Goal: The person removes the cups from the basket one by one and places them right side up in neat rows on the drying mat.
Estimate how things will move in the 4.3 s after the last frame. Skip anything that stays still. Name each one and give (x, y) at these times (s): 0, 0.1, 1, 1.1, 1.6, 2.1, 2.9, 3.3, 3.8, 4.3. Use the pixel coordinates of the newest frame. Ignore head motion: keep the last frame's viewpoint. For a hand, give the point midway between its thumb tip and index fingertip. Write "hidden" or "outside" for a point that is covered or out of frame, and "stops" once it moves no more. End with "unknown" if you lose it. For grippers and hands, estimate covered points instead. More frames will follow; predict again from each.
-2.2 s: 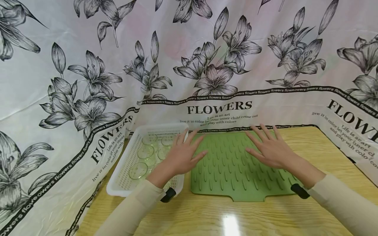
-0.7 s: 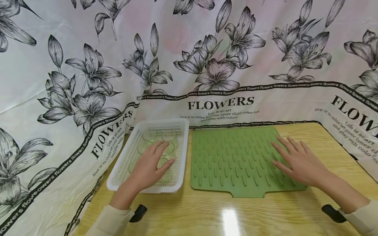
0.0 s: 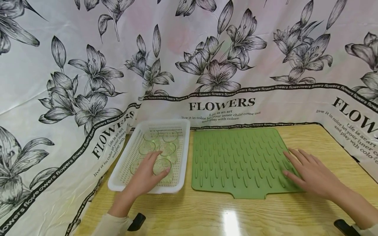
clear green cup: (162, 168) (162, 168) (162, 168) (162, 168) (162, 168) (163, 169) (163, 168) (163, 166) (163, 162) (164, 157)
right hand: (285, 160) (286, 161) (291, 174) stops

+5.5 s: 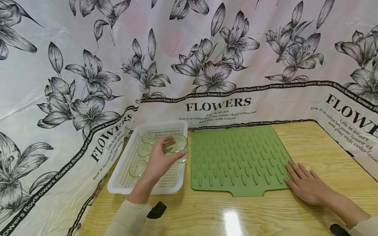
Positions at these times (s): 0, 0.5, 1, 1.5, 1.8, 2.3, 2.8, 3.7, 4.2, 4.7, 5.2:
clear green cup: (177, 147) (181, 145) (190, 141) (201, 137) (206, 135) (212, 134) (216, 132) (228, 131) (232, 132) (237, 132) (243, 134)
left hand: (182, 142) (187, 140) (196, 136) (205, 132) (210, 130) (216, 128) (220, 127) (232, 126) (234, 126) (241, 129) (247, 129)

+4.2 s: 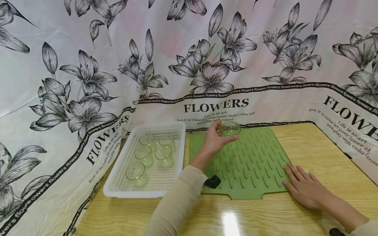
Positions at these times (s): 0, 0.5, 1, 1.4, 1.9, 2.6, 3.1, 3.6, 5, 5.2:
clear green cup: (230, 133) (235, 134) (241, 135) (247, 136) (251, 138) (252, 139) stops
left hand: (232, 128) (239, 130) (245, 130) (251, 131) (255, 134) (255, 135) (257, 136) (257, 134) (254, 133) (251, 132)

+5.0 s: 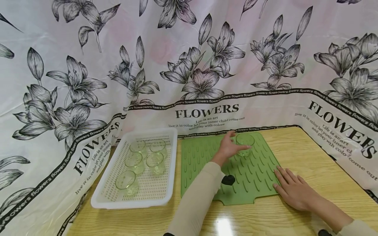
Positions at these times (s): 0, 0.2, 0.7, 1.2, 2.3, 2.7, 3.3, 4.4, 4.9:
left hand: (245, 138) (242, 137) (239, 134) (235, 137) (223, 147) (207, 150) (172, 153) (142, 165) (140, 169)

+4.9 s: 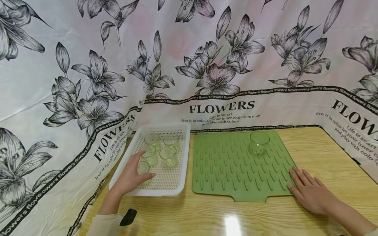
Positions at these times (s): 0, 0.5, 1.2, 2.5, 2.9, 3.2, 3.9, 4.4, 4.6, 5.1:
clear green cup: (143, 170) (143, 170) (142, 171) (143, 169) (144, 168) (144, 167) (145, 165) (147, 162) (148, 162) (150, 159)
left hand: (154, 161) (151, 162) (148, 166) (149, 166) (149, 165) (149, 164) (148, 160) (151, 159) (151, 158) (153, 156)

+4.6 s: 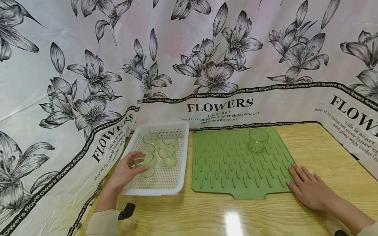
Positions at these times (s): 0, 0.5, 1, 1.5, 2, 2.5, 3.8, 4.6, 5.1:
clear green cup: (145, 162) (148, 159) (151, 157) (154, 157) (159, 155) (162, 154) (170, 152) (177, 152) (181, 151)
left hand: (149, 158) (151, 155) (155, 155) (158, 154) (163, 152) (166, 151) (175, 149) (181, 148) (185, 148)

